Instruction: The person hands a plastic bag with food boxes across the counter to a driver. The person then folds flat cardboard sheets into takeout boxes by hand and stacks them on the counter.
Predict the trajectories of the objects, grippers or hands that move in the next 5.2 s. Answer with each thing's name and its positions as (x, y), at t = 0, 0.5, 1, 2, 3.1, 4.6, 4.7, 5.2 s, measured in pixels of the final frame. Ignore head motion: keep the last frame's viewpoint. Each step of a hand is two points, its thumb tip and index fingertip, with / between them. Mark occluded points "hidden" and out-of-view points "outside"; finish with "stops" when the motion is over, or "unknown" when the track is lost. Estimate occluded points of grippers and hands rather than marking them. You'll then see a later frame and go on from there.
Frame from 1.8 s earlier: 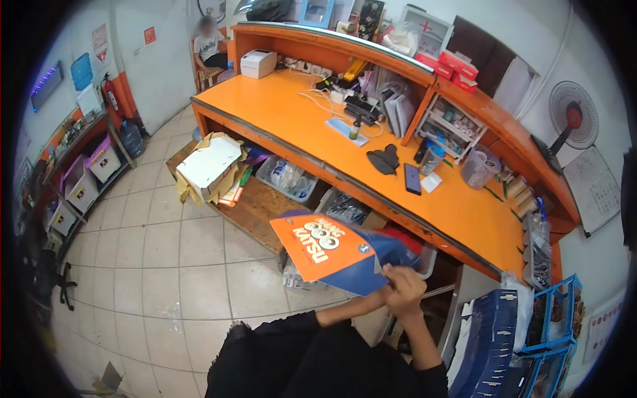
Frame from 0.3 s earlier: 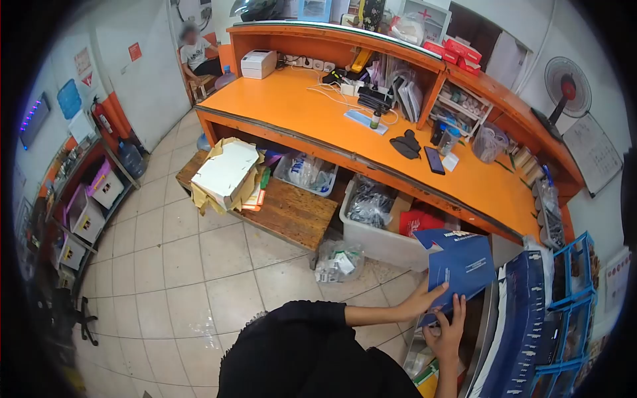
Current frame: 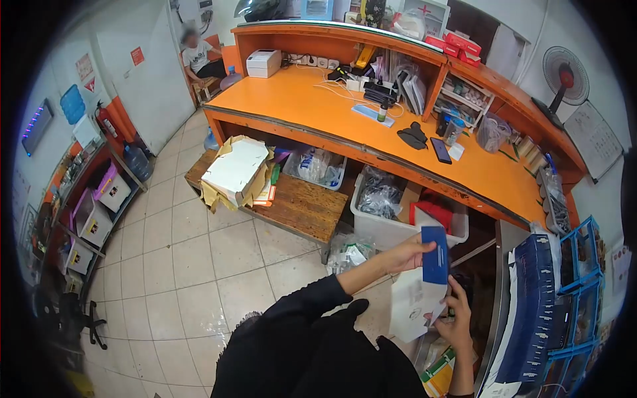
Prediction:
blue and orange cardboard takeout box: (423, 284) (431, 268) (428, 273) (434, 297) (514, 337) outside outside (504, 389)
left hand: (433, 242)/(442, 236) (443, 272)/(454, 257) (456, 280)/(457, 285) (452, 317)/(455, 306) (497, 364)/(497, 364) (514, 385)/(531, 380) (513, 381)/(530, 378) (510, 378)/(528, 379)
right hand: (429, 315)/(441, 297) (443, 300)/(452, 283) (462, 293)/(467, 280) (463, 315)/(467, 310) (510, 361)/(532, 365) outside outside (524, 391)/(526, 396)

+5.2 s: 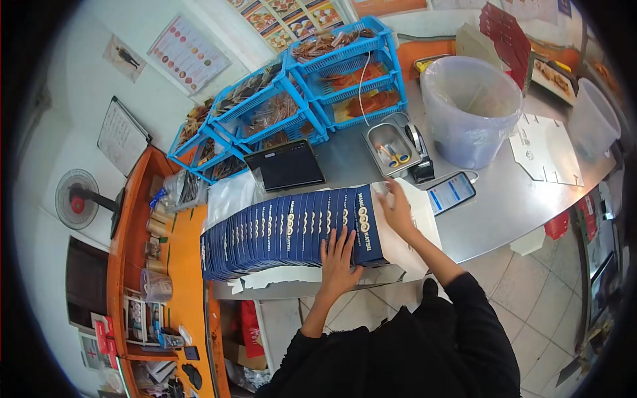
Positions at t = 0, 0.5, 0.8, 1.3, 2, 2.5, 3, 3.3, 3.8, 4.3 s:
blue and orange cardboard takeout box: (545, 150) (545, 150) (545, 150) (545, 147) (566, 110) (470, 211) (401, 273) (438, 376) outside outside
left hand: (358, 266)/(353, 232) (359, 266)/(352, 230) (360, 265)/(352, 230) (361, 267)/(352, 228) (365, 264)/(350, 228) (392, 268)/(398, 249) (319, 260)/(321, 238) (391, 344)/(395, 316) outside outside
right hand: (379, 202)/(386, 184) (363, 267)/(358, 244) (389, 271)/(381, 259) (531, 179)/(536, 163) (580, 147)/(582, 149) (435, 303)/(448, 294) (485, 331)/(499, 304) outside outside outside

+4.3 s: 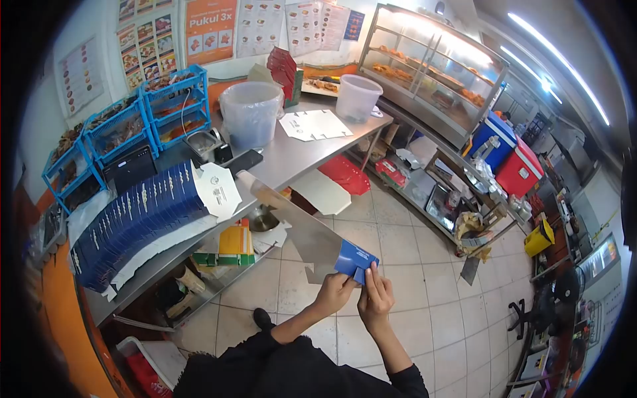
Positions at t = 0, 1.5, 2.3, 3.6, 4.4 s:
blue and orange cardboard takeout box: (320, 244) (325, 76) (342, 68) (206, 107) (162, 121)
left hand: (357, 277)/(355, 277) (341, 113)/(335, 95) (338, 99)/(334, 96) (239, 132)/(245, 132) (224, 146)/(221, 138)
right hand: (366, 282)/(368, 269) (346, 111)/(331, 89) (340, 131)/(341, 125) (250, 140)/(243, 126) (209, 142)/(205, 138)

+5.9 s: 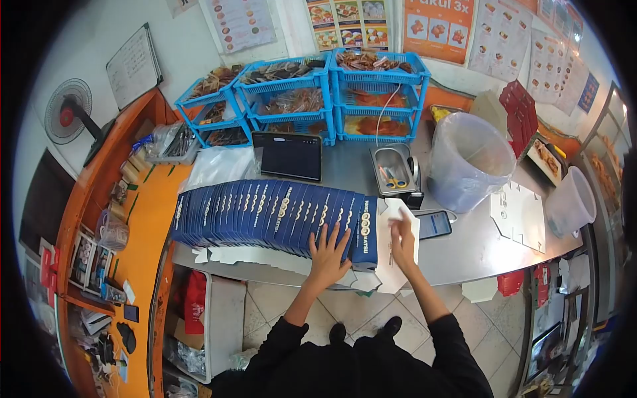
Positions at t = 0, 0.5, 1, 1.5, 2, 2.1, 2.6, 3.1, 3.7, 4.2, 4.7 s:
blue and orange cardboard takeout box: (519, 215) (519, 215) (519, 215) (519, 215) (519, 215) (519, 215) (519, 215) (519, 215) (521, 212) (536, 199) (513, 202)
right hand: (384, 234)/(393, 215) (357, 261)/(354, 249) (358, 265)/(355, 248) (359, 267)/(361, 261) (353, 268)/(354, 258) (352, 267)/(351, 259) (354, 264)/(350, 259) (354, 281)/(349, 266) (502, 231)/(505, 224) (529, 232)/(533, 224) (561, 231)/(559, 219)

